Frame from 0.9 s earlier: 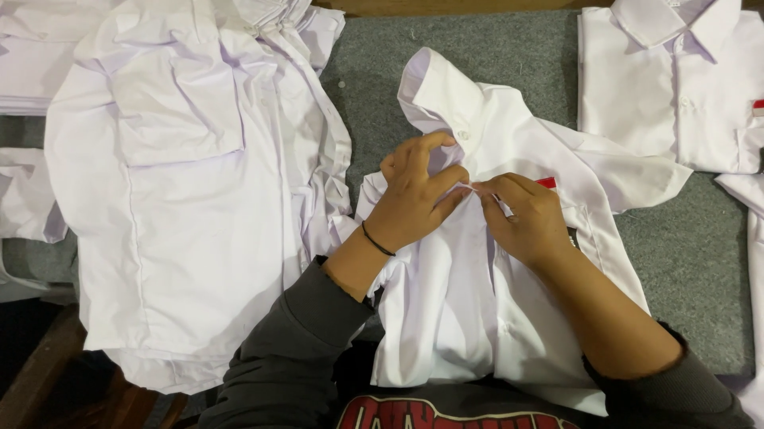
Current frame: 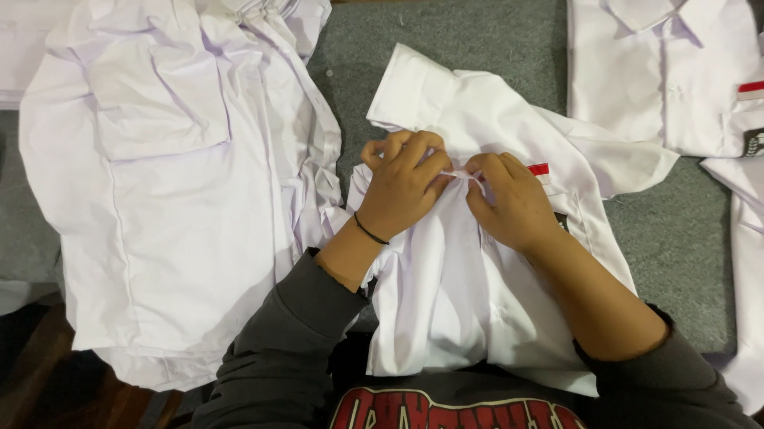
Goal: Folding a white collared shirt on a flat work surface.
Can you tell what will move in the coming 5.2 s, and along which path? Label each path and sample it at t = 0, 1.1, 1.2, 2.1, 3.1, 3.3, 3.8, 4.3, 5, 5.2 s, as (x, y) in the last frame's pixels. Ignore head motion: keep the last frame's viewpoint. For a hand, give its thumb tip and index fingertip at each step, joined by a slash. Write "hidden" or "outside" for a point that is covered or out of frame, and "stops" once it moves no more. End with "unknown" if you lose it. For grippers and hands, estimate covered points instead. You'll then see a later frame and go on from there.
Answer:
white collared shirt with flag and crest patches: (492, 220) (501, 238) (500, 237) (503, 240) stops
left hand: (446, 174)/(441, 172) (471, 333)/(468, 315) (478, 342)/(472, 315) (504, 327)/(494, 318) (501, 328)/(492, 324) (502, 327)/(493, 325) (502, 329)/(496, 323) (500, 329)/(498, 315) (512, 318)/(502, 315) (513, 315)/(504, 317)
right hand: (474, 180)/(471, 171) (489, 321)/(508, 299) (494, 322)/(518, 303) (519, 320)/(518, 317) (509, 326)/(513, 324) (502, 332)/(514, 325) (503, 323)/(515, 327) (510, 328)/(514, 329) (521, 323)/(521, 330) (522, 321)/(519, 326)

